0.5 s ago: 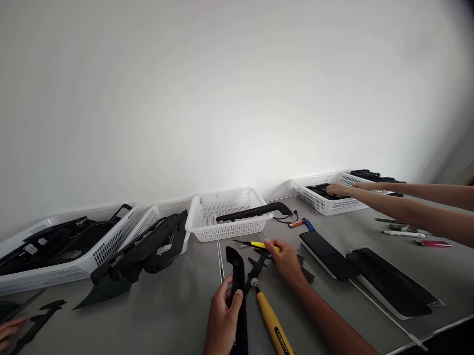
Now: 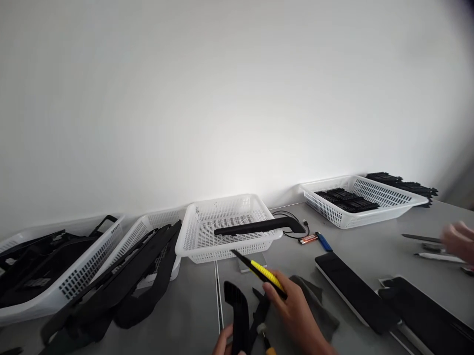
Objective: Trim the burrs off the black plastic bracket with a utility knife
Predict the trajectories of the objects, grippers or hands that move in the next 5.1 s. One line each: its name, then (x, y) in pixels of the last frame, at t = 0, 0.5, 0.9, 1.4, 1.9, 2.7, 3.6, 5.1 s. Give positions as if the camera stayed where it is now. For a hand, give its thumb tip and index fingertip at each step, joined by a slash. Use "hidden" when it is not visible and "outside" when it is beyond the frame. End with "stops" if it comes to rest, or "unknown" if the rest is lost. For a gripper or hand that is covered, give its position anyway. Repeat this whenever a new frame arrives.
long black plastic bracket: outside (241, 345) outside outside outside outside outside outside
yellow utility knife: (262, 272) (259, 279) outside outside outside outside outside outside
right hand: (263, 286)/(260, 282) (261, 291)/(263, 293) outside outside outside outside outside outside

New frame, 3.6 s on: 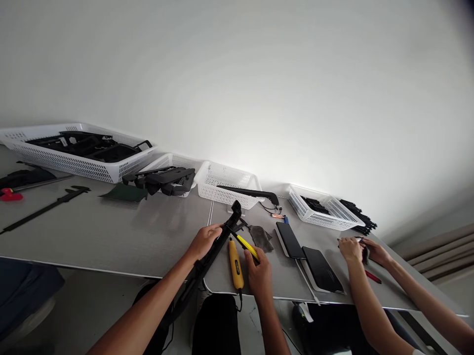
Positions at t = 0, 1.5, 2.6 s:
yellow utility knife: (245, 244) (239, 256) (253, 248)
left hand: (223, 228)/(227, 228) (217, 221)/(218, 217) (217, 220)/(218, 220)
right hand: (247, 250)/(245, 249) (241, 259)/(239, 260) (254, 250)/(251, 259)

